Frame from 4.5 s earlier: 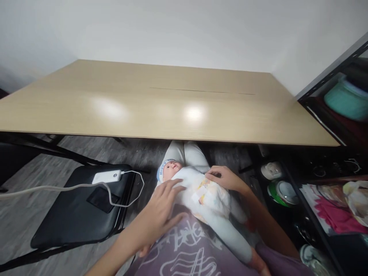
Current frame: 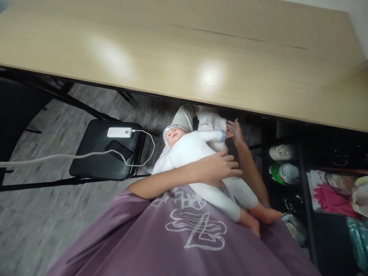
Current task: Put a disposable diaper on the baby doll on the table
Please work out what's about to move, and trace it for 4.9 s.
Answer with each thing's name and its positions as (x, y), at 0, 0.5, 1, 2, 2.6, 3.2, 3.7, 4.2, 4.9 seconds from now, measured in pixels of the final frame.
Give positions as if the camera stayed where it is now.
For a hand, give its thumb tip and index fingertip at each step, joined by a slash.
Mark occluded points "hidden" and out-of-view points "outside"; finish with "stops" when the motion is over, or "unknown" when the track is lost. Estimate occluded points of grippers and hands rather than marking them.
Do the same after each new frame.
baby doll in white outfit: (198, 157) (197, 160) (207, 159) (217, 81) (216, 40) (217, 23) (220, 15) stops
white disposable diaper: (210, 122) (210, 122) (210, 122) (210, 122) (210, 122) (210, 122) (210, 122) (220, 133) (221, 102)
left hand: (226, 180)/(238, 176) (210, 178)/(216, 170) (180, 162)/(177, 141) (192, 66)/(182, 61) (196, 28)/(186, 20) (188, 21)/(181, 8) (211, 142)/(206, 141) (219, 131)/(214, 136) (209, 105)/(206, 105)
right hand: (225, 117)/(220, 122) (202, 139)/(201, 137) (228, 131)/(223, 124) (243, 72)/(248, 75) (241, 38)/(246, 34) (242, 38)/(256, 17) (226, 135)/(227, 135) (221, 132)/(219, 136) (219, 111)/(221, 104)

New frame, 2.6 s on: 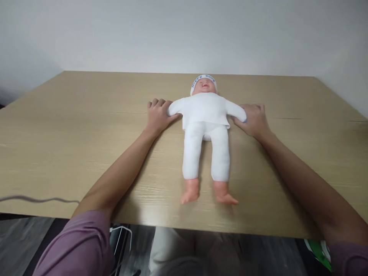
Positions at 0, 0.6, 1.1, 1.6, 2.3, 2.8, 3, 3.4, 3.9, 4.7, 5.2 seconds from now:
baby doll in white outfit: (206, 120) (204, 108) (207, 110) (207, 110) (207, 110) (207, 110) (207, 110) (207, 110) (207, 110) (211, 108) (209, 99)
white disposable diaper: (221, 251) (221, 251) (221, 251) (231, 254) outside (216, 258) (217, 267) (208, 234) (212, 224) (213, 224) (200, 156)
left hand: (183, 115)/(172, 107) (174, 111)/(165, 101) outside/(219, 271) (236, 252)/(226, 236) outside/(211, 246) (209, 251)/(204, 221) (210, 252)/(205, 221) (178, 236)/(182, 228) (205, 166)/(227, 172) (231, 127)/(233, 106) (232, 95)/(226, 75)
right hand: (233, 118)/(235, 111) (233, 119)/(242, 100) (248, 256)/(248, 249) (238, 246)/(233, 235) outside/(235, 248) (268, 264)/(269, 251) (247, 264)/(246, 248) (201, 219)/(195, 192) (201, 218)/(195, 192) (198, 204)/(193, 178) (189, 138)/(190, 123)

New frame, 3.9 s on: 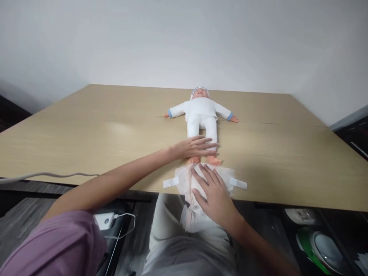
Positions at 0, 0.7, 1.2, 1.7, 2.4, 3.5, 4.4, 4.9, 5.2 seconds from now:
baby doll in white outfit: (201, 114) (204, 112) (203, 106) (201, 106) (199, 115) (200, 122) stops
white disposable diaper: (204, 195) (204, 195) (197, 150) (196, 139) (196, 141) (196, 141) (198, 119) (200, 128) (200, 128)
left hand: (200, 153)/(216, 157) (213, 118)/(215, 107) (212, 100)/(211, 90) (210, 103)/(209, 92) (188, 141)/(194, 131) (188, 153)/(188, 141) unknown
right hand: (196, 189)/(192, 171) (194, 180)/(190, 162) (188, 136)/(190, 125) (194, 124)/(196, 124) (215, 140)/(208, 132) (206, 156)/(203, 144) (205, 106)/(205, 109) (209, 116)/(209, 116) (214, 114)/(217, 108)

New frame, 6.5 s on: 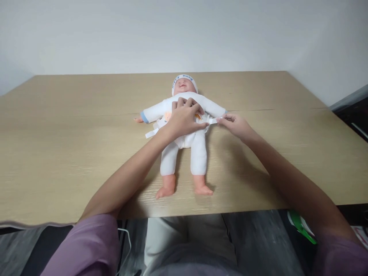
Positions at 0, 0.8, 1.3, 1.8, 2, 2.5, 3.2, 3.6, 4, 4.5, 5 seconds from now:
left hand: (206, 125)/(201, 115) (182, 110)/(177, 99) (158, 131)/(151, 132) (171, 107)/(166, 119) (168, 105)/(169, 110) (164, 112)/(162, 112) (182, 145)/(172, 149) (178, 145)/(175, 147) (180, 145)/(170, 140) (181, 147)/(170, 139) (183, 149)/(180, 147)
right hand: (215, 120)/(220, 124) (202, 131)/(194, 116) (163, 122)/(167, 118) (165, 122)/(165, 105) (169, 111)/(166, 102) (181, 107)/(176, 100) (190, 150)/(191, 147) (187, 153)/(188, 145) (191, 145)/(196, 139) (196, 145)/(199, 144) (193, 147)/(197, 146)

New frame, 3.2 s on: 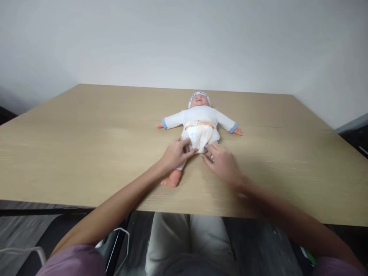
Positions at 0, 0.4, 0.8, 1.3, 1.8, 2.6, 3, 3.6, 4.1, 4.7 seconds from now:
baby doll in white outfit: (200, 125) (200, 125) (200, 125) (200, 125) (200, 125) (200, 125) (200, 125) (201, 127) (215, 151) outside
white disposable diaper: (200, 136) (200, 135) (200, 136) (200, 139) (200, 140) (201, 137) (202, 138) (202, 139) (224, 167) outside
left hand: (197, 149)/(188, 151) (194, 148)/(191, 149) (196, 148)/(187, 143) (196, 150)/(187, 143) (198, 151)/(195, 150) (194, 144)/(192, 147) (194, 144)/(191, 146) (183, 128)/(178, 118) (183, 150)/(172, 145) outside
right hand: (204, 154)/(204, 151) (201, 156)/(202, 149) (205, 149)/(210, 144) (210, 150)/(213, 149) (208, 150)/(210, 151) (210, 147)/(214, 150) (210, 148)/(214, 148) (223, 128)/(228, 117) (230, 136)/(229, 132) (225, 260)/(217, 244)

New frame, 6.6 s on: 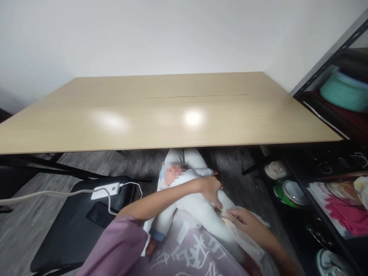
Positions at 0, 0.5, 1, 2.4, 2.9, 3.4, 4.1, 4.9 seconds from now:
baby doll in white outfit: (195, 199) (186, 196) (180, 205) (184, 205) (183, 205) (180, 206) (180, 206) (194, 193)
white disposable diaper: (233, 215) (214, 184) (200, 162) (195, 163) stops
left hand: (222, 211)/(220, 194) (211, 204)/(210, 192) (211, 232)/(205, 210) (214, 235)/(208, 210) (215, 233)/(208, 208) (213, 243)/(206, 217) (165, 203)/(165, 199) (160, 192)/(158, 176)

